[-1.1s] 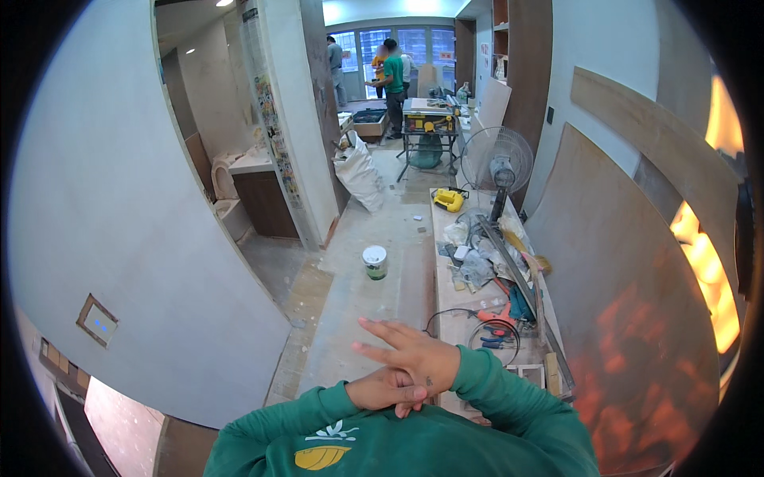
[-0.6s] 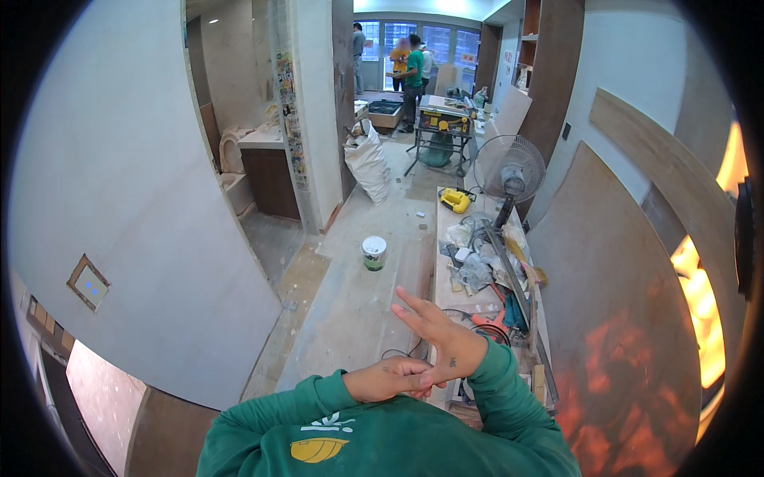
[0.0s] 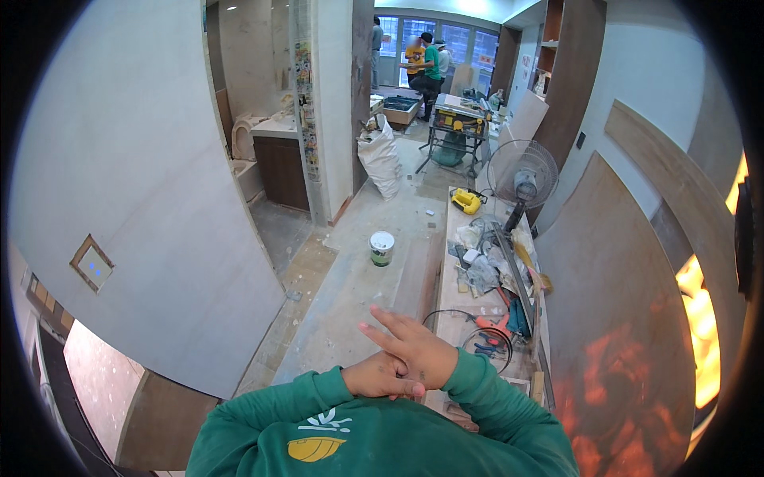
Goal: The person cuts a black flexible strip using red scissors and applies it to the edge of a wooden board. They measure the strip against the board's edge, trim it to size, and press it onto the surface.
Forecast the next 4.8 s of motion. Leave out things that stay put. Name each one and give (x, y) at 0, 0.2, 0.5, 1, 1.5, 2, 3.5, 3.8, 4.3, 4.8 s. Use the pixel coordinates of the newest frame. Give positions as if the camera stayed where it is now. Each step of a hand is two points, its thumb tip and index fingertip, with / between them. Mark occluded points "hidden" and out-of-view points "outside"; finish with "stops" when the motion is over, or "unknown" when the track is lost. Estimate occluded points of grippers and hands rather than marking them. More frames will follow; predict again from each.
left hand: (423, 384)/(413, 394) (423, 377)/(417, 393) (419, 386)/(418, 400) (420, 396)/(413, 390) (422, 384)/(414, 399) (427, 377)/(407, 392) (286, 457)/(286, 461) (281, 460)/(283, 464) (260, 449)/(259, 455) (305, 387)/(321, 373)
right hand: (394, 381)/(367, 323) (399, 379)/(378, 311) (406, 388)/(386, 312) (389, 382)/(367, 322) (406, 385)/(391, 310) (396, 382)/(386, 301) (418, 422)/(419, 413) (408, 421)/(409, 425) (413, 417)/(418, 423) (419, 416)/(422, 413)

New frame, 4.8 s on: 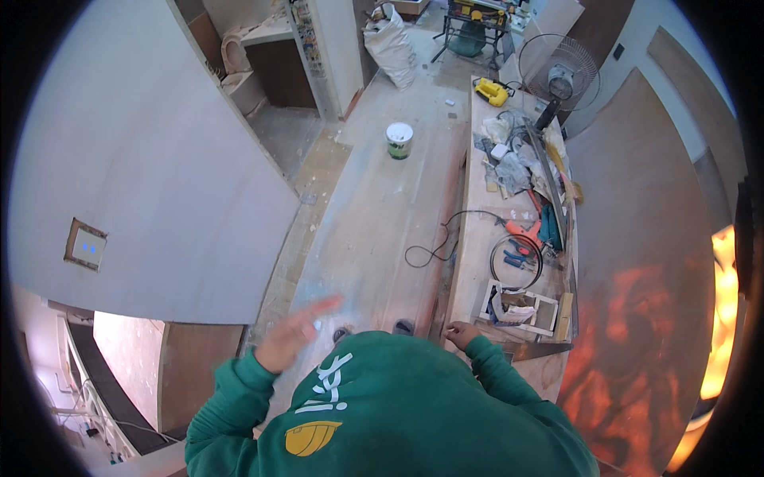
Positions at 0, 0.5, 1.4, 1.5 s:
left hand: (318, 332)/(336, 307) (293, 383)/(293, 381) (304, 389)/(301, 387) (303, 389)/(300, 386)

